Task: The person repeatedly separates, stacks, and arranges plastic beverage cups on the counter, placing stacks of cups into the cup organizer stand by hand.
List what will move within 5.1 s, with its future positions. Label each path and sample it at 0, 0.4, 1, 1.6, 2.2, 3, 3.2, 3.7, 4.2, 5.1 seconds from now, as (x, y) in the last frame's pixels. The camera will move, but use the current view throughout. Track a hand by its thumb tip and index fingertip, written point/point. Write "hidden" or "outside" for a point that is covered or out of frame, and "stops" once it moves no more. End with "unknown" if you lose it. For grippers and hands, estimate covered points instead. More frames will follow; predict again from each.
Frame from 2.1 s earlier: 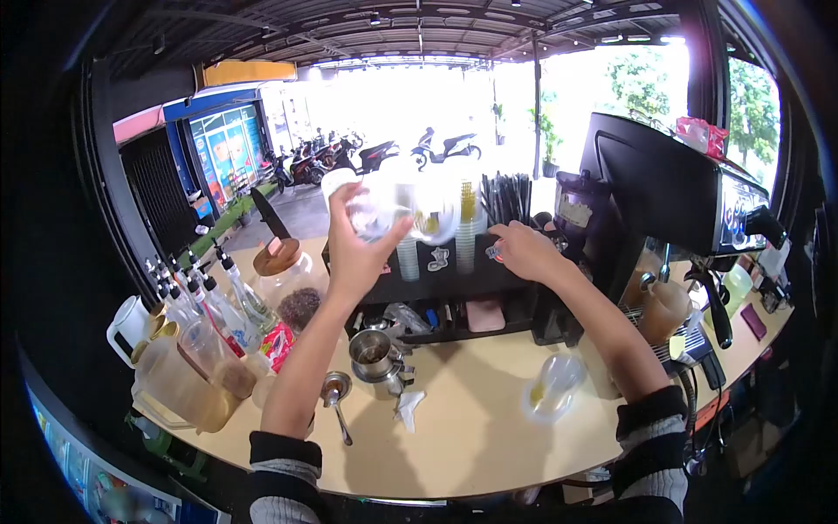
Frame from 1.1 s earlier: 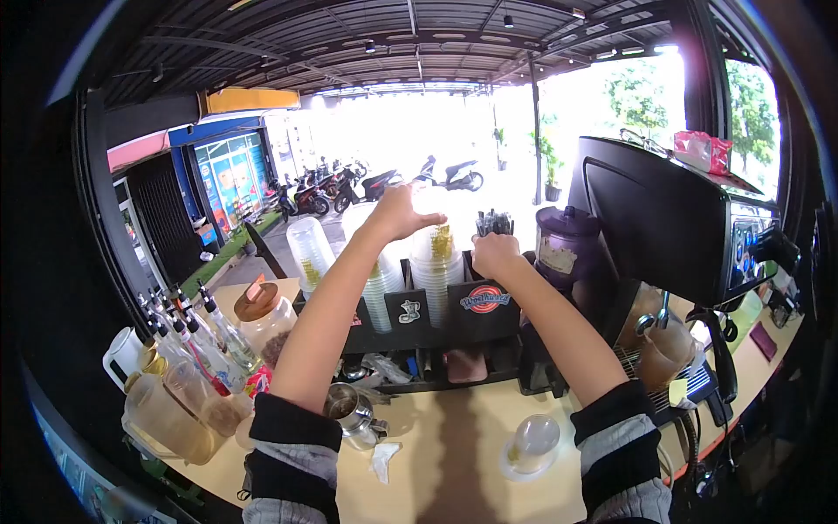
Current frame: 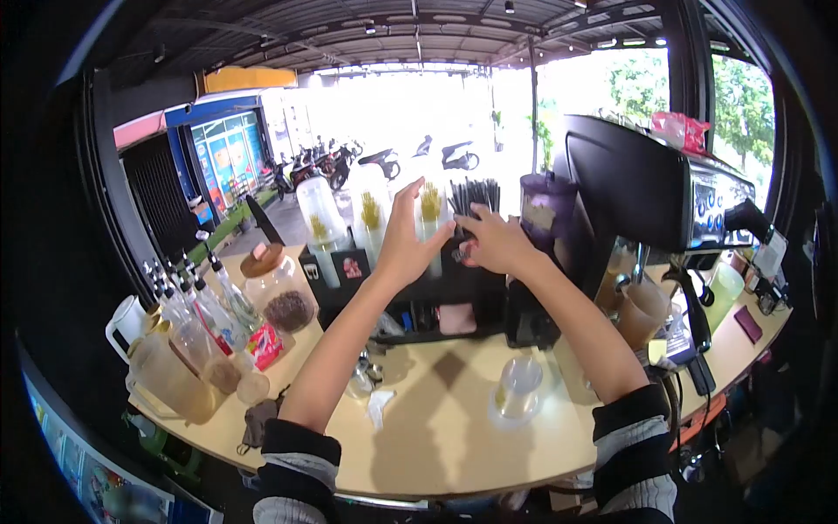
clear plastic cup with yellow logo: hidden (519, 390) (522, 379) (537, 361) (535, 351) (363, 361) (358, 356) (359, 335) (319, 156) (360, 185)
short stack of clear printed cups: (519, 386) (519, 386) (516, 385) (506, 389) (488, 391) stops
left hand: (450, 226)/(421, 179) (492, 417)/(483, 368) (518, 427)/(498, 374) (511, 421)/(490, 373) (476, 374)/(452, 340) (366, 371)/(341, 338) (358, 365)/(343, 334) (349, 332)/(338, 310) (337, 163)/(307, 128) (374, 191)/(344, 154)
right hand: (467, 246)/(457, 210) (523, 397)/(548, 340) (505, 424)/(525, 371) (508, 399)/(525, 362) (539, 407)/(533, 349) (424, 362)/(407, 345) (405, 360)/(392, 344) (399, 353)/(389, 336) (415, 317)/(410, 291) (424, 350)/(417, 321)

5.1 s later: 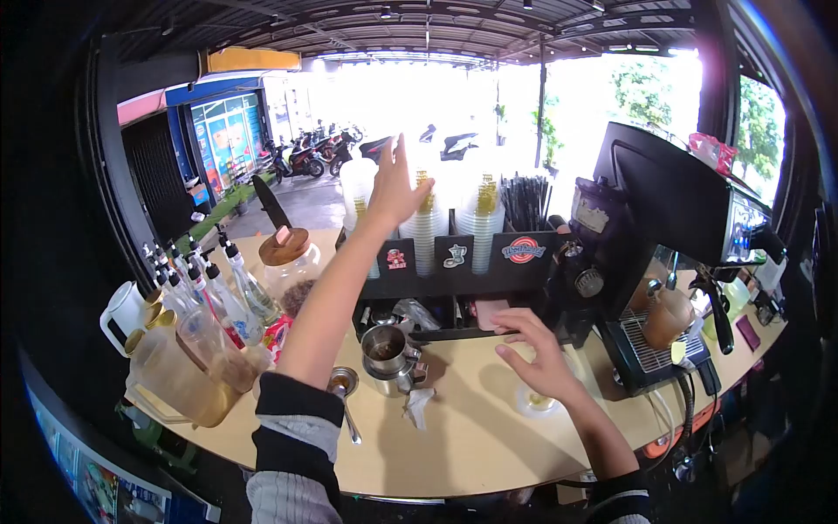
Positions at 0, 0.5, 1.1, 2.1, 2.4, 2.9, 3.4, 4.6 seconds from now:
clear plastic cup with yellow logo: hidden (548, 380) (537, 370) (528, 341) (473, 374) (453, 348) (458, 134) (489, 167)
short stack of clear printed cups: (538, 397) (538, 397) (526, 379) (476, 388) (474, 396) stops
left hand: (435, 179)/(403, 136) (525, 410)/(523, 366) (525, 419)/(501, 364) (485, 419)/(456, 372) (456, 384)/(424, 316) (442, 354)/(413, 301) (463, 144)/(431, 94) (495, 175)/(482, 138)
right hand: (499, 351)/(493, 321) (553, 397)/(585, 360) (513, 407)/(535, 365) (509, 404)/(552, 326) (497, 425)/(509, 341) (487, 384)/(503, 324) (517, 216)/(509, 200) (510, 212)/(505, 194)

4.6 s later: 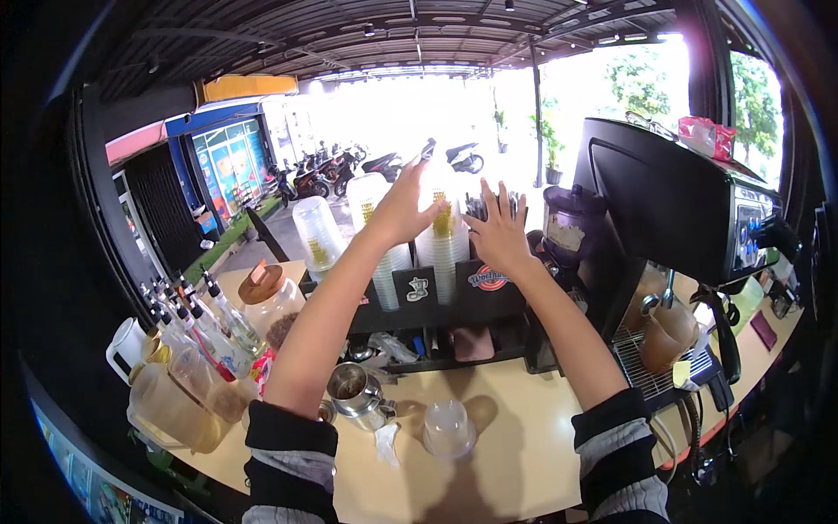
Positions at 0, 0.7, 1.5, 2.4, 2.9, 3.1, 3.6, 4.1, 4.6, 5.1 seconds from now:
short stack of clear printed cups: (448, 428) (448, 420) (460, 394) (472, 404) (473, 407) (472, 409) (472, 408) (449, 402) (458, 411) (458, 411)
left hand: (445, 200)/(428, 161) (465, 439)/(433, 391) (459, 418)/(436, 391) (458, 422)/(449, 400) (462, 422)/(449, 402) (457, 419)/(447, 401) (457, 417)/(448, 401) (465, 413)/(428, 379) (387, 398)/(365, 363) (310, 281)/(289, 251)
right hand: (474, 236)/(467, 217) (482, 418)/(480, 402) (505, 423)/(501, 416) (518, 411)/(506, 407) (512, 415)/(501, 413) (511, 417)/(499, 416) (510, 417)/(499, 416) (502, 414)/(501, 403) (443, 384)/(447, 353) (294, 231)/(317, 190)

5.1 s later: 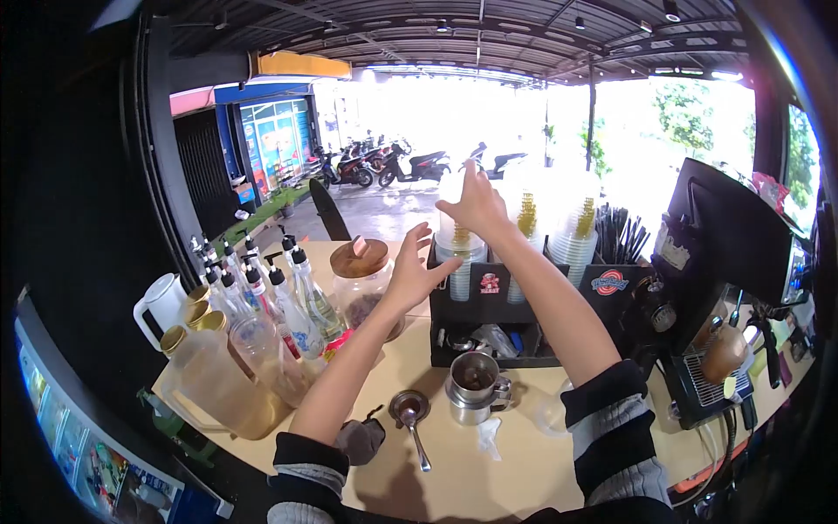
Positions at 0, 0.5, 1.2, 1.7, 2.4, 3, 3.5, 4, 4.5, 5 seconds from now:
plain clear plastic cup: (454, 199) (462, 205) (462, 191) (477, 156) (504, 162) (547, 170) (547, 183) (559, 187) (515, 191) (460, 247)
tall stack of clear printed cups: (460, 236) (460, 236) (460, 236) (460, 236) (460, 236) (462, 224) (463, 229) (460, 201) (424, 169) (383, 149)
left hand: (456, 261)/(425, 225) (472, 258)/(437, 215) (471, 261)/(448, 223) (462, 274)/(449, 225) (462, 268)/(455, 221) (462, 263)/(466, 208) (468, 253)/(456, 229) (471, 201)/(458, 181) (433, 158)/(421, 149) (398, 145)/(390, 137)
right hand: (440, 205)/(469, 168) (442, 196)/(461, 168) (444, 191)/(465, 158) (455, 148)/(480, 121) (487, 150)/(512, 121) (540, 146)/(567, 118) (542, 157)/(568, 131) (556, 163)/(582, 136) (507, 179)/(530, 145) (447, 241)/(456, 210)

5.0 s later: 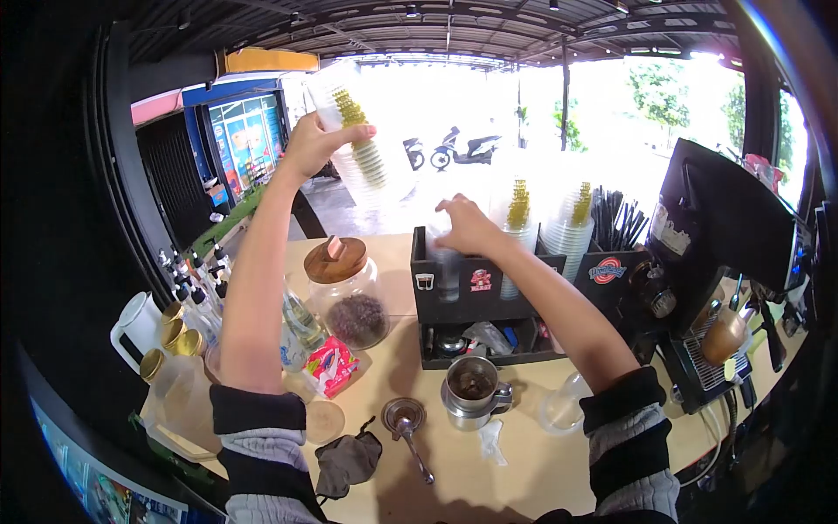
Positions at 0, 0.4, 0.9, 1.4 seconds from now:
tall stack of clear printed cups: (354, 138) (411, 175) (442, 204) (444, 227)
left hand: (370, 131)/(361, 123) (421, 163)/(408, 152) (453, 205)/(438, 187) (454, 244)/(440, 216)
right hand: (430, 237)/(439, 201) (466, 236)/(469, 216) (501, 249)/(498, 229) (491, 279)/(492, 261)

